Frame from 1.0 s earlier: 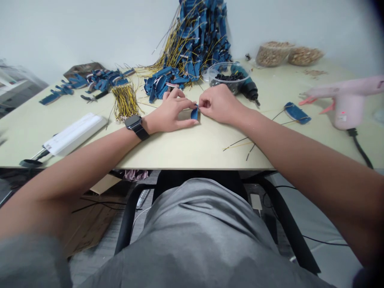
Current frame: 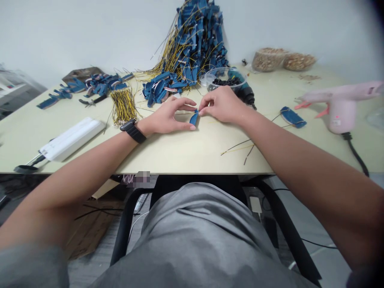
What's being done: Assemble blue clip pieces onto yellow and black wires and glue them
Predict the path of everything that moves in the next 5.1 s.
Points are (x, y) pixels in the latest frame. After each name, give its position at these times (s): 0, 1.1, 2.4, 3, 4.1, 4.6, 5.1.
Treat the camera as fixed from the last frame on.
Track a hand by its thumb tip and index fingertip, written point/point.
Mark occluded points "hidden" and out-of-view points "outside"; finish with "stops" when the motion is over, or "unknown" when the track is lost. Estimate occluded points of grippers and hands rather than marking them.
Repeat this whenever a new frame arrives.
yellow and black wire: hidden hidden (167, 112) (163, 112) (164, 112) (161, 113) (167, 120)
left hand: (197, 133)/(196, 107) (195, 133)/(196, 107) (148, 117)/(138, 113) (142, 103)/(133, 100) unknown
right hand: (197, 114)/(197, 112) (197, 110)/(199, 110) (197, 109)/(198, 110) (200, 110)/(199, 111) (201, 109)/(199, 110) (190, 101)/(196, 105) (181, 122)/(194, 120)

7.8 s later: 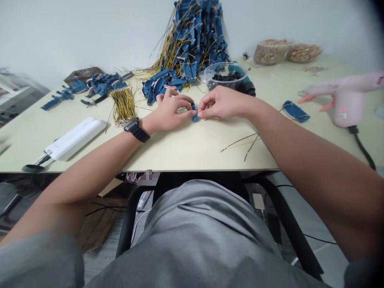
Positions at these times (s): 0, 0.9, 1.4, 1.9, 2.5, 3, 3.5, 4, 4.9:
right hand: (193, 121)/(201, 119) (192, 122)/(201, 119) (196, 122)/(199, 116) (198, 121)/(200, 119) (194, 120)/(198, 118) (198, 118)/(199, 120) (200, 115)/(197, 121) (199, 115)/(195, 121) (198, 117)/(194, 123)

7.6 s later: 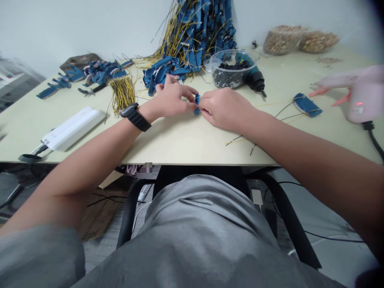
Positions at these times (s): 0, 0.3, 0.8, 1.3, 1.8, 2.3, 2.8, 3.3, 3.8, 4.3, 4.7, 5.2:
left hand: (198, 109)/(195, 109) (198, 109)/(195, 108) (197, 109)/(195, 109) (198, 111)/(195, 109) (199, 117)/(194, 111) (201, 124)/(196, 113) (200, 124)/(196, 114) (201, 124)/(196, 113) (200, 113)/(195, 111) stops
right hand: (203, 107)/(200, 114) (204, 107)/(200, 115) (202, 109)/(199, 116) (201, 109)/(199, 116) (203, 107)/(202, 113) (201, 109)/(203, 112) (198, 110)/(201, 113) (200, 114)/(202, 114) (202, 112)/(202, 117) (203, 112)/(197, 115) (201, 111)/(200, 115) (195, 117)/(205, 116)

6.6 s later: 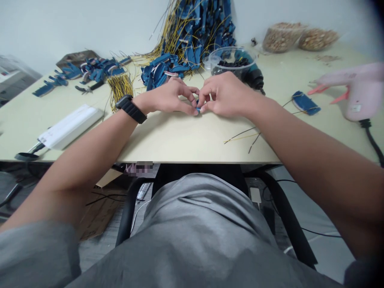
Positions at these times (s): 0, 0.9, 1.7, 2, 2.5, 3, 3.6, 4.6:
blue clip piece: (197, 108) (198, 109) (199, 108) (201, 108) (212, 100) (226, 94) (230, 94) (223, 101)
yellow and black wire: hidden hidden hidden hidden (183, 112) (189, 112) (197, 110) (190, 125)
yellow and black wire: hidden hidden hidden hidden (180, 103) (183, 109) (187, 108) (184, 121)
left hand: (197, 116)/(193, 111) (199, 119)/(195, 110) (198, 123)/(196, 105) (200, 124)/(198, 97) (207, 103)/(201, 84) (167, 84)/(162, 81) (163, 106)/(158, 101) (145, 77)/(130, 77)
right hand: (195, 115)/(203, 113) (201, 110)/(203, 112) (208, 94)/(209, 95) (205, 101)/(210, 106) (211, 102)/(218, 102) (231, 91)/(233, 96) (237, 92)/(237, 96) (229, 97)/(229, 102)

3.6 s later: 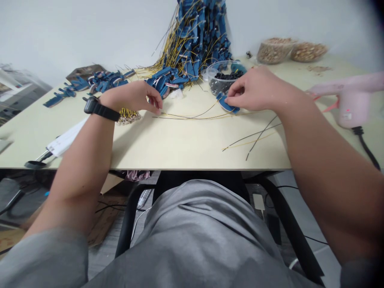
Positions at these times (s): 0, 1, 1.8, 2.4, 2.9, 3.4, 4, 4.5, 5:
blue clip piece: (227, 103) (221, 110) (199, 120) (194, 115) (192, 114) (187, 111) (185, 110) (185, 106) (186, 106)
yellow and black wire: (197, 118) (190, 132) (188, 162) (186, 165) (187, 164) (184, 163) (187, 160) (186, 155) (186, 152)
yellow and black wire: (187, 117) (184, 129) (178, 159) (176, 159) (175, 158) (172, 156) (174, 155) (171, 150) (171, 148)
pink hot glue gun: (353, 94) (353, 94) (353, 94) (353, 94) (353, 94) (353, 94) (281, 70) (224, 51) (217, 71)
left hand: (164, 115)/(159, 110) (148, 89)/(134, 89) (189, 123)/(198, 116) (189, 115)/(200, 117) (186, 116)/(200, 114) (177, 118)/(195, 107) (172, 113)/(190, 107) (171, 109)/(188, 105) (173, 107)/(186, 105)
right hand: (233, 101)/(234, 106) (226, 107)/(227, 111) (197, 121)/(200, 123) (190, 112)/(196, 118) (198, 101)/(196, 99) (275, 120)/(289, 125) unknown

